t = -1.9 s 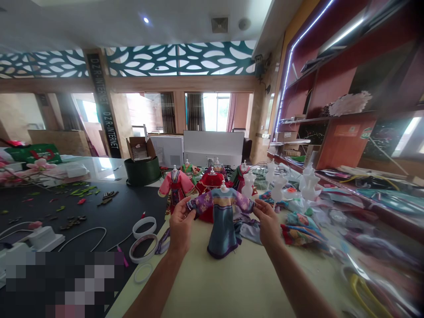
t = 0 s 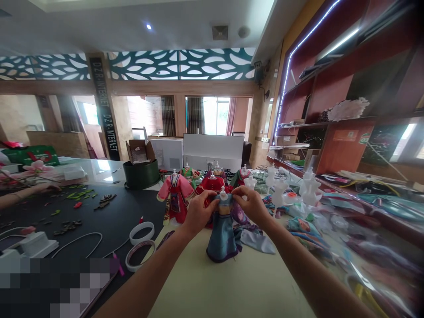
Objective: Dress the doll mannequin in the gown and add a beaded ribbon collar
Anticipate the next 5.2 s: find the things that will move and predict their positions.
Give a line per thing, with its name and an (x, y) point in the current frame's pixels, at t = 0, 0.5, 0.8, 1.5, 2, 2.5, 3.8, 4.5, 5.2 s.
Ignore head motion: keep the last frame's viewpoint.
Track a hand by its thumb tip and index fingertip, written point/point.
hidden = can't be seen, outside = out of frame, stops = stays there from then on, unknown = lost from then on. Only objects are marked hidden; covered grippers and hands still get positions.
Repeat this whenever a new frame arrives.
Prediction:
left hand: (218, 200)/(219, 195) (219, 201)/(219, 192) (204, 201)/(203, 197) (200, 207)/(198, 206) (198, 208)/(196, 199) (200, 216)/(192, 202) (222, 250)/(226, 240) (223, 253)/(222, 236) (186, 236)/(186, 229)
right hand: (235, 195)/(231, 195) (234, 198)/(229, 195) (242, 200)/(241, 196) (251, 208)/(250, 209) (256, 208)/(254, 209) (254, 213)/(254, 211) (228, 253)/(224, 246) (233, 253)/(229, 247) (239, 238)/(240, 233)

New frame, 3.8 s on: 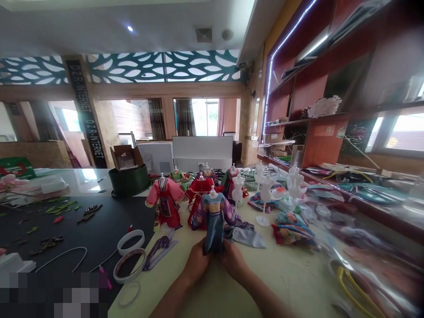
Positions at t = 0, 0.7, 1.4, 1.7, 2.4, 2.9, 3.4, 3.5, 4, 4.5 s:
purple ribbon collar: (158, 250) (158, 250) (158, 250) (163, 246) (178, 250) (186, 264) (188, 293) (187, 299) hidden outside
left hand: (213, 250)/(217, 240) (215, 253)/(214, 236) (177, 240)/(177, 233) (154, 245)/(160, 235) (179, 240)/(178, 242) (192, 249)/(194, 244) (197, 260)/(202, 251) (195, 260)/(201, 250) (223, 265)/(232, 249) (196, 284)/(199, 277)
right hand: (220, 253)/(216, 246) (225, 252)/(221, 247) (230, 237)/(231, 232) (233, 235)/(234, 232) (236, 232)/(236, 229) (233, 240)/(231, 238) (206, 270)/(199, 266) (208, 267)/(203, 268) (274, 281)/(260, 255) (245, 290)/(244, 278)

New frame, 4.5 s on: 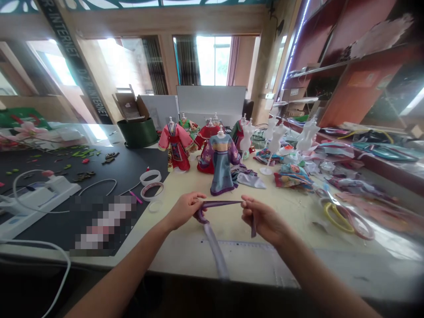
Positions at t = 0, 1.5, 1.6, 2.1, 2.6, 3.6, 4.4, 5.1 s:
purple ribbon collar: (213, 208) (206, 217) (209, 217) (211, 219) (212, 220) (217, 217) stops
left hand: (206, 199)/(208, 197) (190, 213)/(190, 206) (191, 214)/(190, 206) (191, 216)/(190, 208) (191, 216)/(190, 208) (194, 216)/(191, 208) stops
right hand: (247, 201)/(246, 196) (242, 227)/(236, 228) (244, 226)/(238, 227) (244, 227)/(239, 226) (246, 227)/(240, 223) (248, 230)/(241, 230) stops

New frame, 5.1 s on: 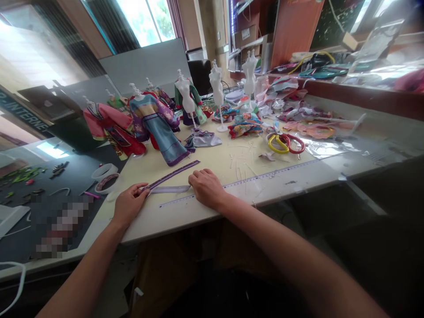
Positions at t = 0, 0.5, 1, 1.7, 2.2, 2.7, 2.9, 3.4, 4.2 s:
left hand: (149, 190)/(148, 185) (149, 190)/(148, 185) (147, 189)/(146, 185) (140, 191)/(144, 184) (139, 214)/(141, 204) (136, 206)/(135, 194) (141, 208)/(139, 191) (144, 201)/(143, 188) (137, 209)/(140, 196)
right hand: (198, 184)/(193, 186) (197, 185)/(193, 186) (202, 178)/(198, 182) (201, 172)/(202, 179) (200, 171)/(202, 177) (193, 169)/(195, 172) (192, 170)/(189, 170) (185, 182)/(183, 185) (192, 179)/(189, 182)

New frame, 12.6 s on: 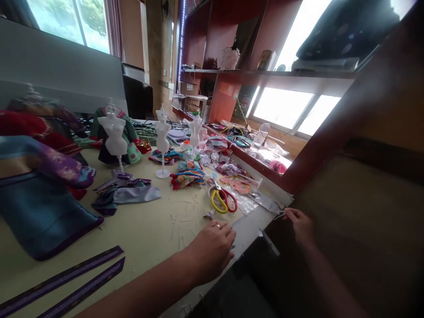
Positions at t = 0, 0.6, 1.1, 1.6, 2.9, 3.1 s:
thin white bead string: (279, 216) (280, 214) (276, 220) (297, 231) outside (116, 307)
left hand: (234, 253)/(238, 237) (273, 221)/(281, 208) (271, 220)/(278, 204) (270, 209)/(277, 195) outside outside
right hand: (284, 209)/(284, 209) (283, 216)/(282, 216) (281, 222)/(280, 224) (307, 228)/(306, 229) outside (96, 304)/(103, 301)

